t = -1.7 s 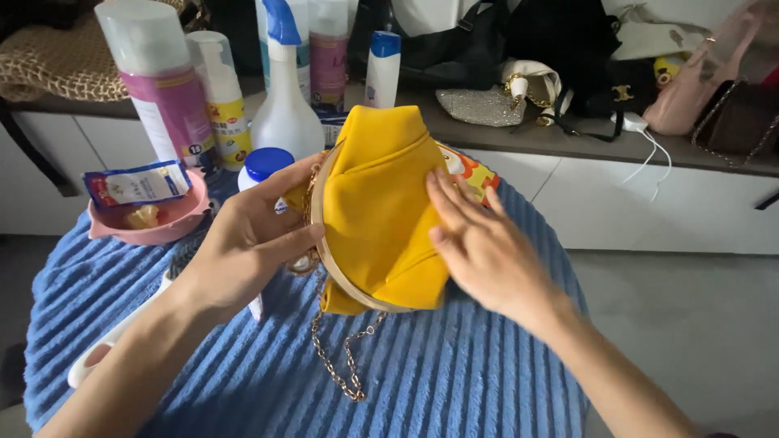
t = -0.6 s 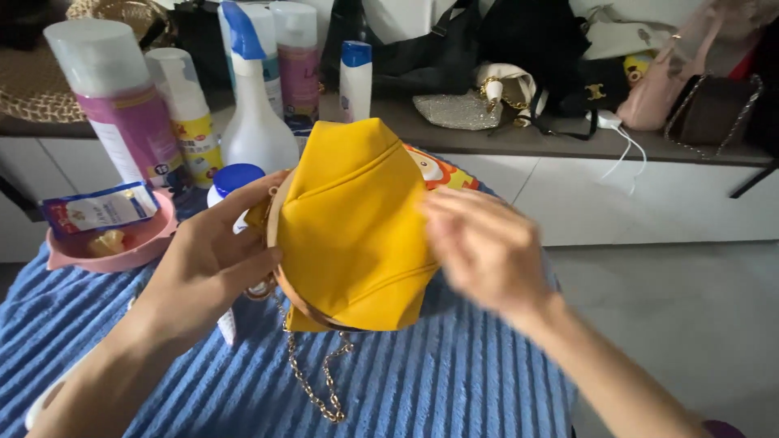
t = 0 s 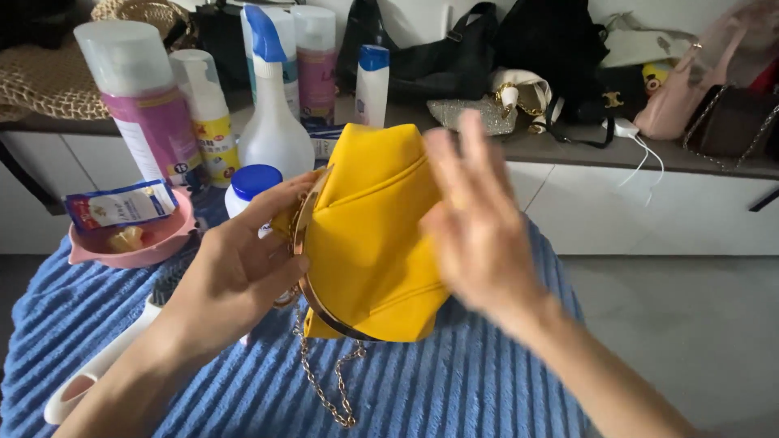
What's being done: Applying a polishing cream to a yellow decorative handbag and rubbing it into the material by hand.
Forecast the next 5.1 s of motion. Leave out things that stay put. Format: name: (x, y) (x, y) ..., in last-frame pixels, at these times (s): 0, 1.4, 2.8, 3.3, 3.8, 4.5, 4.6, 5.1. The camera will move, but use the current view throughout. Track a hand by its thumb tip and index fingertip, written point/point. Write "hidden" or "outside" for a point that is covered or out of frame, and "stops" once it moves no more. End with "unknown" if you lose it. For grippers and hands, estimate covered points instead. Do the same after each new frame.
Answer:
right hand: (422, 223)/(422, 156) (347, 340)/(363, 242) (351, 271)/(399, 185) (359, 269)/(416, 191) (368, 371)/(387, 286) (322, 341)/(331, 229) (311, 357)/(348, 232) (255, 404)/(299, 258)

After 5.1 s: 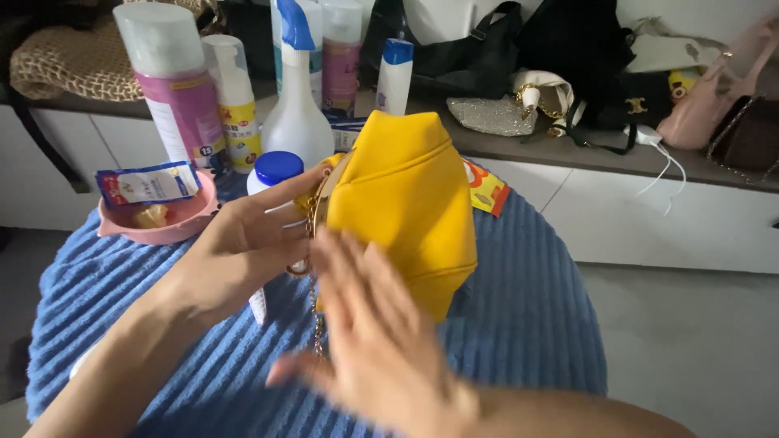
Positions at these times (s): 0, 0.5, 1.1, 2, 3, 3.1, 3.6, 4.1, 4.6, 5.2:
right hand: (271, 378)/(318, 240) (296, 312)/(364, 192) (286, 338)/(346, 203) (324, 290)/(401, 186) (343, 174)/(375, 111) (342, 160)/(391, 116) (388, 337)/(368, 273) (431, 304)/(423, 294) (403, 364)/(381, 302) (437, 316)/(416, 299)

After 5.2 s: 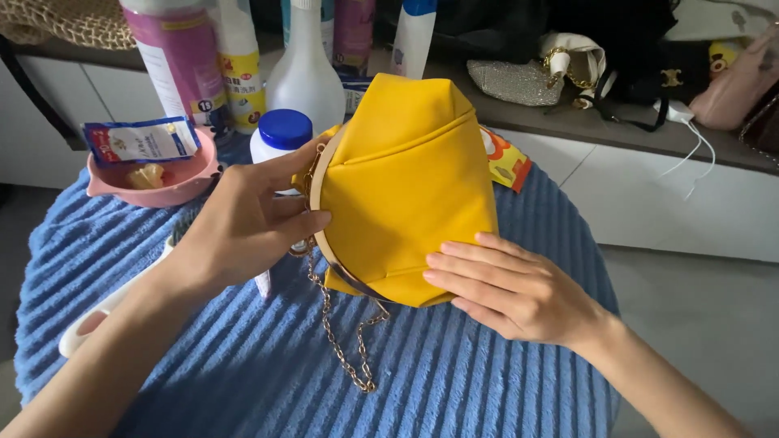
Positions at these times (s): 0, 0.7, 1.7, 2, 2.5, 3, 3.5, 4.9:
left hand: (328, 219)/(340, 134) (325, 221)/(338, 137) (322, 221)/(327, 147) (323, 221)/(327, 146) (324, 221)/(330, 143) (321, 219)/(327, 140) (320, 220)/(323, 145) (316, 218)/(324, 145)
right hand: (453, 297)/(432, 279) (416, 299)/(402, 214) (439, 257)/(458, 172) (464, 280)/(472, 223) (501, 273)/(489, 258) (452, 272)/(467, 114) (493, 248)/(462, 198) (474, 268)/(484, 223)

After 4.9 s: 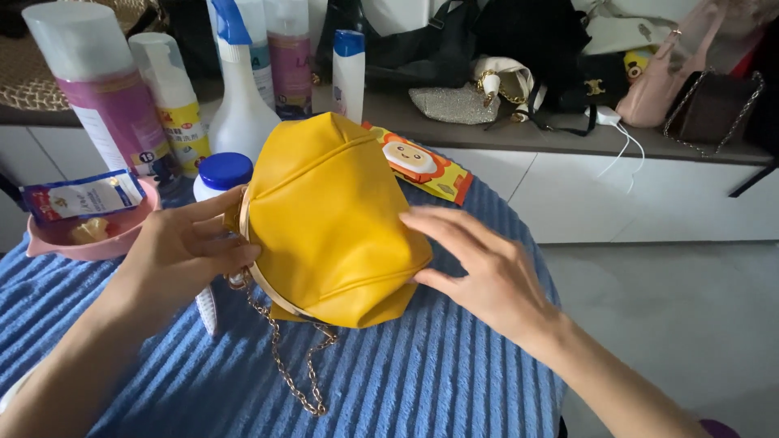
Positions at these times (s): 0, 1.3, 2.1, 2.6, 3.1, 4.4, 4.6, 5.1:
yellow handbag with bow and gold chain: (333, 223) (331, 220) (331, 220) (332, 227) (363, 205) (367, 237) (366, 234) (346, 233)
left hand: (254, 254)/(259, 185) (253, 251)/(257, 185) (253, 253)/(256, 189) (245, 231)/(255, 194) (326, 238)/(314, 165) (291, 255)/(280, 231) (300, 207)/(286, 180) (261, 195)/(271, 192)
right hand: (415, 282)/(413, 239) (433, 268)/(431, 259) (420, 315)/(402, 303) (335, 356)/(334, 308) (398, 289)/(401, 247) (542, 48)/(503, 128) outside/(437, 17) (471, 186)/(415, 157)

